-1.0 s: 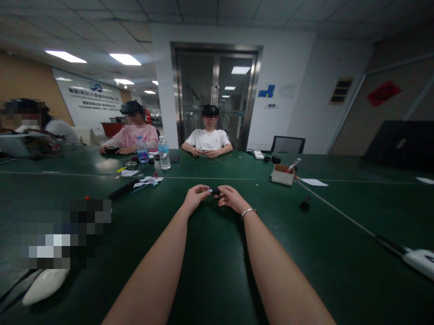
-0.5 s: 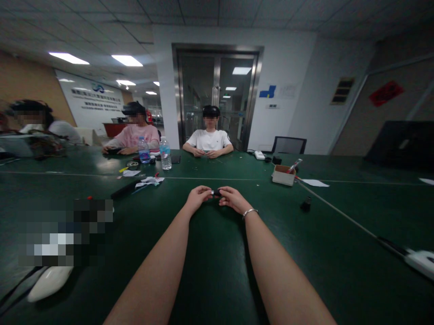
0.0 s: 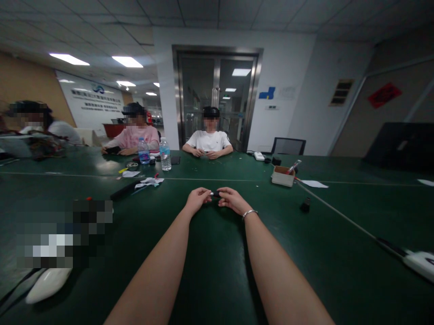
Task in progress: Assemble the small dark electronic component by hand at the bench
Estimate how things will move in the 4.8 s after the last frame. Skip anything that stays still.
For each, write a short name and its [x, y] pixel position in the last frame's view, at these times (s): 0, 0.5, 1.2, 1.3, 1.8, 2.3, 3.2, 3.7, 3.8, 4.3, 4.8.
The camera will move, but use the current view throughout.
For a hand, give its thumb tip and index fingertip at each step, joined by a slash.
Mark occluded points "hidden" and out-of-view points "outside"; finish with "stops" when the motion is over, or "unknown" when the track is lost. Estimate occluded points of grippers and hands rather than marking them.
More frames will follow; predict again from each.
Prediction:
left hand: [212, 190]/[211, 192] [212, 190]/[211, 194] [210, 189]/[210, 201] [210, 189]/[209, 201] [211, 189]/[209, 198] [212, 193]/[211, 188] [211, 190]/[210, 192] [211, 192]/[210, 192] [211, 191]/[210, 193] [211, 191]/[209, 186] [212, 194]/[211, 190]

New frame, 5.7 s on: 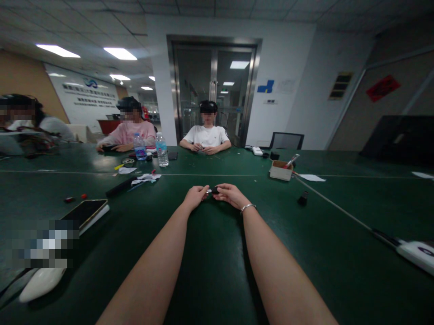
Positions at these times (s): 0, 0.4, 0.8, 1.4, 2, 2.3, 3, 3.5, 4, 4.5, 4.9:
left hand: [210, 186]/[207, 195] [207, 184]/[205, 196] [206, 184]/[205, 196] [208, 184]/[206, 196] [210, 185]/[209, 195] [210, 184]/[207, 195] [210, 184]/[207, 197] [211, 189]/[210, 190] stops

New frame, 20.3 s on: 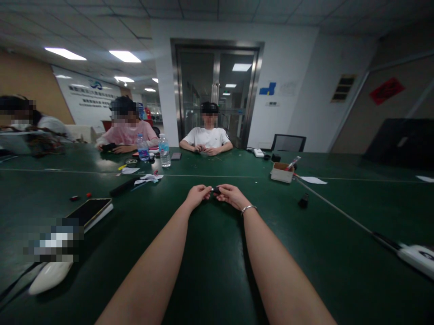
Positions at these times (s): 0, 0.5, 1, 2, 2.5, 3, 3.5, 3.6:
left hand: [212, 187]/[210, 192] [211, 185]/[209, 194] [210, 184]/[209, 194] [215, 190]/[214, 189] [212, 188]/[216, 186] [211, 186]/[214, 182] [212, 186]/[208, 192] [212, 186]/[208, 192]
right hand: [218, 189]/[217, 188] [218, 192]/[217, 187] [216, 192]/[218, 189] [210, 199]/[214, 196] stops

